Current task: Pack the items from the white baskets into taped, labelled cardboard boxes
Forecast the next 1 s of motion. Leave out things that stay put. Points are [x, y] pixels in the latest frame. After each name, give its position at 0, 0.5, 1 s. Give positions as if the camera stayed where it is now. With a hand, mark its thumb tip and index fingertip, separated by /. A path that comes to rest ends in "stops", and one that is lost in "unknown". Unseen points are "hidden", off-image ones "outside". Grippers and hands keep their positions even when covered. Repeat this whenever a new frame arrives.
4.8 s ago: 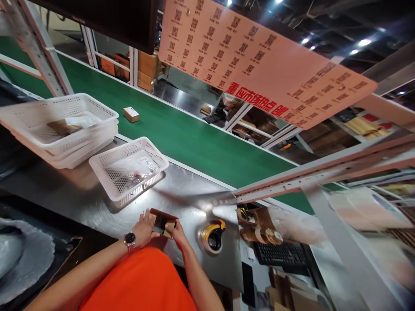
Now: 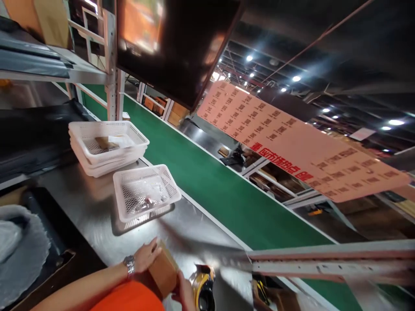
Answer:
small brown cardboard box: [163, 270] [169, 255] [169, 255]
clear plastic bag with reddish item: [145, 203] [145, 194] [148, 194]
left hand: [160, 247]/[162, 241] [156, 207]/[159, 206] [157, 187]/[154, 190]

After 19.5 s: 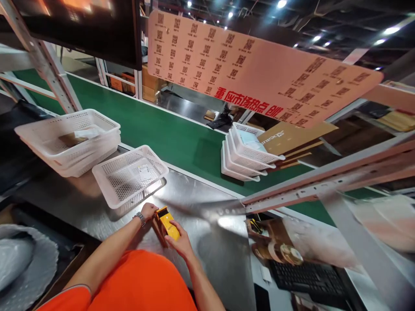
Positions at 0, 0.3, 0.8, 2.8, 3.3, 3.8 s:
small brown cardboard box: [160, 228] [164, 229] [166, 231] hidden [176, 235] [176, 235]
yellow tape dispenser: [168, 225] [175, 238] [183, 249] hidden [231, 255] [231, 255]
single white plastic basket: [130, 175] [130, 175] [130, 175] [130, 175] [130, 175] [121, 197]
stack of white baskets with blue packs and brown card: [246, 153] [246, 153] [246, 153] [218, 142] [224, 172] [230, 191]
left hand: [162, 209]/[157, 214] [159, 213]/[159, 213] [163, 216]/[160, 222] unknown
right hand: [166, 237]/[169, 224] [175, 250]/[176, 238] [182, 262]/[182, 249] [204, 172]/[206, 172] [223, 211]/[224, 212] [242, 240]/[236, 242]

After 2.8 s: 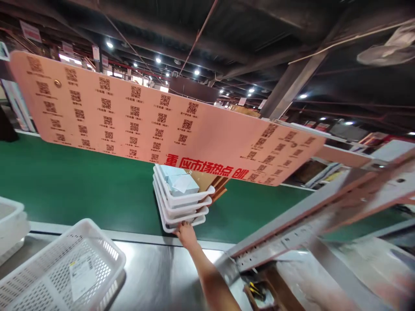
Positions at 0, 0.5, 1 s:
single white plastic basket: [62, 276] [62, 276] outside
stack of white baskets with blue packs and brown card: [181, 197] [202, 282] outside
right hand: [174, 231]/[177, 228] outside outside

